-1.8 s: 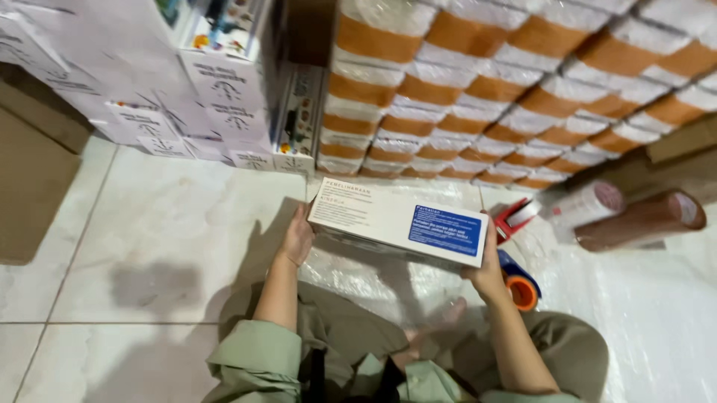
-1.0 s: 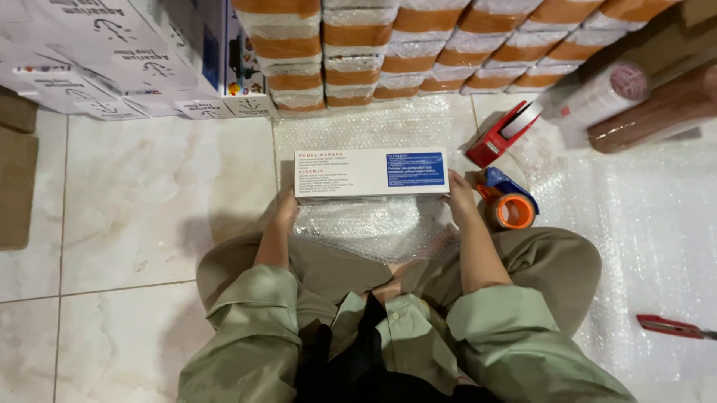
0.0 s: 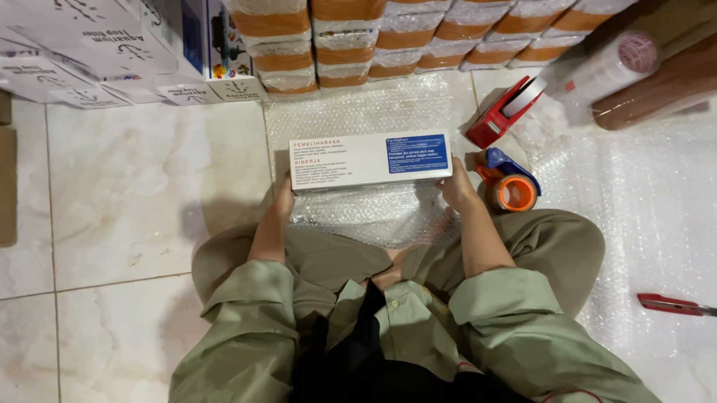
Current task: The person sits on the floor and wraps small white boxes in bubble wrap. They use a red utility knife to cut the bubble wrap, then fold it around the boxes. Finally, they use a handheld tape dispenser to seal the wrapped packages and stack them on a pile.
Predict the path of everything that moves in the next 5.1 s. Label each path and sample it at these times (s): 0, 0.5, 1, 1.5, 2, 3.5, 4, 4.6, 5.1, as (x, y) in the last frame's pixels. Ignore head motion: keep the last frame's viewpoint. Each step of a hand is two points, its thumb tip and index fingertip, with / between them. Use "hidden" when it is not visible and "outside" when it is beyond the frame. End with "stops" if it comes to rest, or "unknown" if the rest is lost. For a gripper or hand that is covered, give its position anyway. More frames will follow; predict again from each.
white box with blue label: (370, 161) (372, 163) (373, 167) (373, 167) (373, 167) (384, 181) (381, 183) (373, 187) (373, 189)
small bubble wrap sheet: (370, 199) (370, 199) (370, 199) (374, 191) (376, 164) (382, 162) (386, 172) (366, 180) (370, 181)
left hand: (293, 168)/(302, 169) (298, 167)/(301, 174) (346, 209)/(343, 195) (365, 259)/(353, 233) (303, 184)/(318, 178) (340, 143)/(338, 114) (345, 171)/(343, 174) (247, 181)/(248, 182) (375, 198)/(368, 188)
right hand: (448, 158)/(431, 163) (451, 160)/(434, 160) (447, 167)/(457, 155) (408, 241)/(401, 236) (417, 164)/(417, 164) (357, 189)/(365, 162) (353, 188)/(352, 147) (356, 189)/(373, 176) (370, 183)/(375, 175)

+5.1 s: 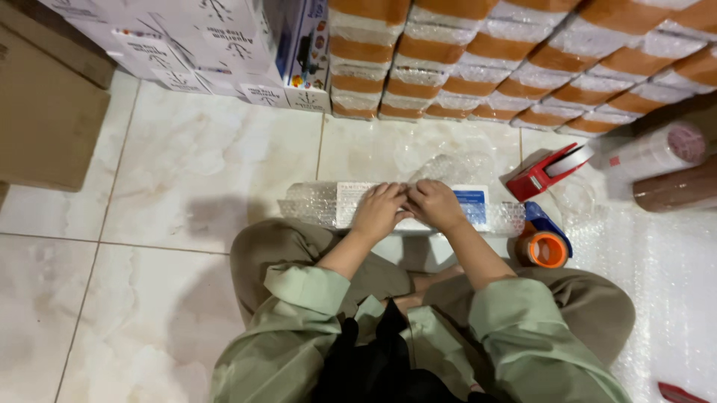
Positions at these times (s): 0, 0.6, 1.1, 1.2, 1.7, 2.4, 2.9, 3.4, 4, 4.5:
left hand: (411, 217)/(405, 206) (410, 204)/(416, 187) (403, 201)/(407, 201) (405, 206)/(409, 202) (401, 207)/(413, 204) (399, 206)/(412, 203) (400, 206)/(413, 202) (401, 208)/(414, 205) (399, 207)/(401, 212) (399, 203)/(397, 195)
right hand: (407, 203)/(413, 196) (429, 234)/(429, 223) (411, 225)/(404, 219) (421, 223)/(411, 218) (539, 177)/(539, 180) (523, 182)/(522, 185) (525, 182)/(517, 189) (512, 185)/(513, 193) (433, 178)/(465, 153) (406, 199)/(411, 199)

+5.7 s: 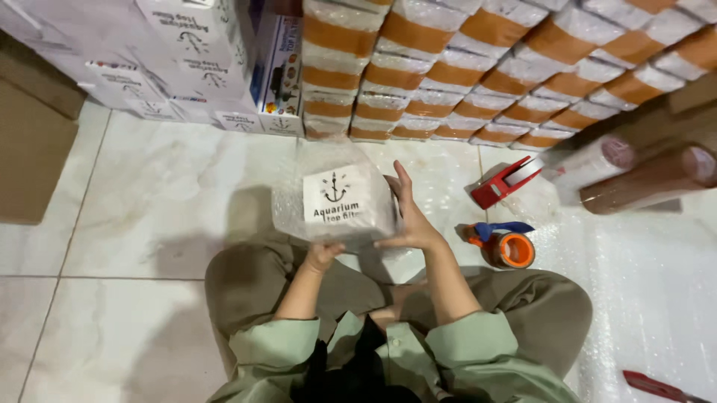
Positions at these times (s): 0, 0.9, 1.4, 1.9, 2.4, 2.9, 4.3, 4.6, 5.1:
white box with blue label: (338, 201) (424, 195) (429, 192) (434, 194) (435, 195) (440, 199) (448, 208) stops
small bubble wrap sheet: (336, 201) (425, 189) (429, 192) (434, 194) (435, 195) (440, 199) (448, 208) stops
left hand: (350, 248)/(338, 221) (420, 193)/(420, 170) (425, 186)/(438, 147) (418, 177)/(441, 161) (439, 191)/(447, 167) (434, 202)/(449, 200) (443, 205)/(454, 214) (444, 215)/(450, 216) (447, 209)/(454, 194)
right hand: (373, 248)/(399, 162) (439, 174)/(466, 156) (448, 175)/(451, 150) (449, 185)/(428, 182) (443, 188)/(455, 169) (495, 187)/(496, 190) (483, 184)/(478, 189) (453, 192)/(459, 212) (451, 225)/(484, 220)

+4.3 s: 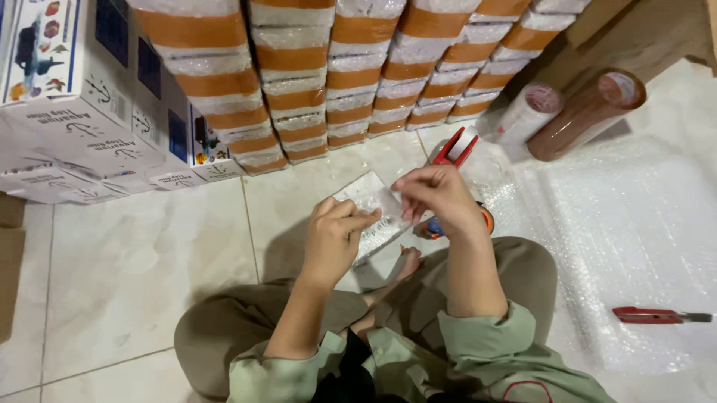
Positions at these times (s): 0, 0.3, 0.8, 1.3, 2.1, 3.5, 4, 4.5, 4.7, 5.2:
white box with blue label: (370, 218) (364, 221) (364, 220) (364, 286) (354, 215) (352, 215) (349, 217) (355, 223) (355, 224) (362, 221)
small bubble wrap sheet: (370, 218) (364, 221) (364, 220) (361, 281) (356, 209) (352, 209) (349, 214) (355, 223) (355, 224) (362, 221)
left hand: (364, 217)/(377, 222) (371, 225)/(375, 224) (367, 221)/(372, 203) (312, 267)/(307, 237) (375, 249)/(326, 213) (358, 236)/(348, 218) (344, 220)/(332, 203) (335, 215)/(339, 177) (332, 215)/(351, 197) (364, 224)/(361, 203)
right hand: (396, 185)/(395, 190) (371, 201)/(383, 218) (377, 234)/(406, 220) (414, 211)/(368, 221) (392, 232)/(392, 189) (375, 221)/(367, 199) (359, 196)/(381, 161) (358, 209)/(346, 200) (361, 213)/(350, 212) (362, 207)/(365, 205)

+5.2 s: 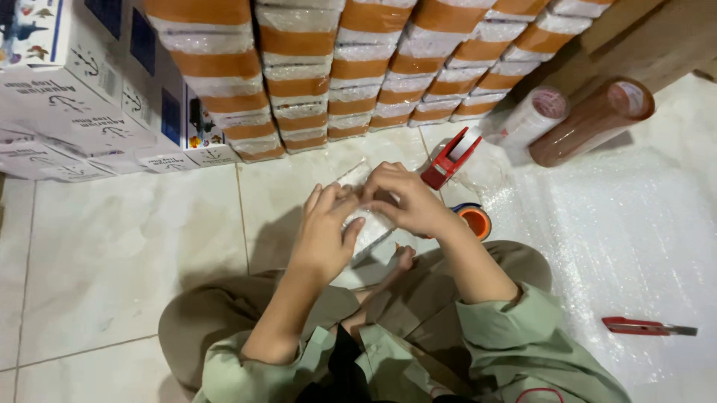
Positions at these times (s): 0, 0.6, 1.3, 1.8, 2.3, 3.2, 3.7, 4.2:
white box with blue label: (361, 219) (394, 251) (383, 246) (377, 240) (364, 233) (352, 216) (351, 224) (290, 209)
small bubble wrap sheet: (361, 219) (394, 251) (383, 246) (377, 240) (364, 233) (352, 216) (351, 224) (290, 209)
blue and orange handheld tape dispenser: (470, 222) (470, 222) (470, 222) (470, 222) (470, 222) (449, 187) (421, 218) (367, 219)
left hand: (363, 223)/(360, 201) (405, 267)/(417, 257) (387, 256)/(404, 247) (379, 251)/(402, 253) (364, 242)/(376, 244) (351, 211)/(348, 203) (360, 219)/(360, 206) (296, 226)/(273, 170)
right hand: (361, 205)/(365, 204) (443, 162)/(441, 169) (391, 169)/(390, 173) (384, 226)/(394, 249) (379, 242)/(425, 239) (463, 195)/(463, 166) (441, 242)/(413, 201) (386, 247)/(361, 195)

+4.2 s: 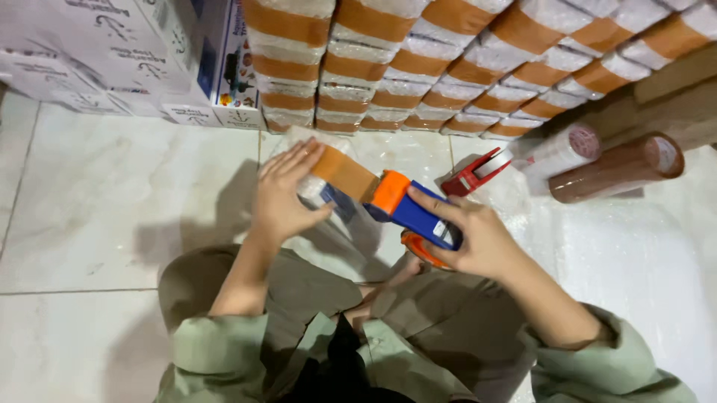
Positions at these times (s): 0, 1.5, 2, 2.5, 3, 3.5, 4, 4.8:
white box with blue label: (330, 190) (354, 237) (266, 192) (230, 182) (219, 173) (331, 252) (291, 211) (236, 169)
small bubble wrap sheet: (330, 190) (354, 237) (266, 192) (230, 182) (219, 173) (331, 252) (291, 211) (236, 169)
blue and orange handheld tape dispenser: (417, 218) (461, 260) (338, 226) (302, 223) (339, 252) (435, 275) (363, 249) (452, 235)
left hand: (331, 209)/(324, 147) (395, 275)/(418, 213) (218, 194)/(242, 133) (182, 158)/(194, 137) (297, 237)/(313, 205) (345, 262)/(371, 222) (260, 218)/(286, 180) (262, 182)/(172, 158)
right hand: (424, 249)/(411, 192) (473, 294)/(446, 227) (347, 251)/(336, 209) (314, 248)/(300, 211) (350, 275)/(336, 233) (447, 312)/(422, 237) (377, 283)/(357, 236) (455, 235)/(446, 207)

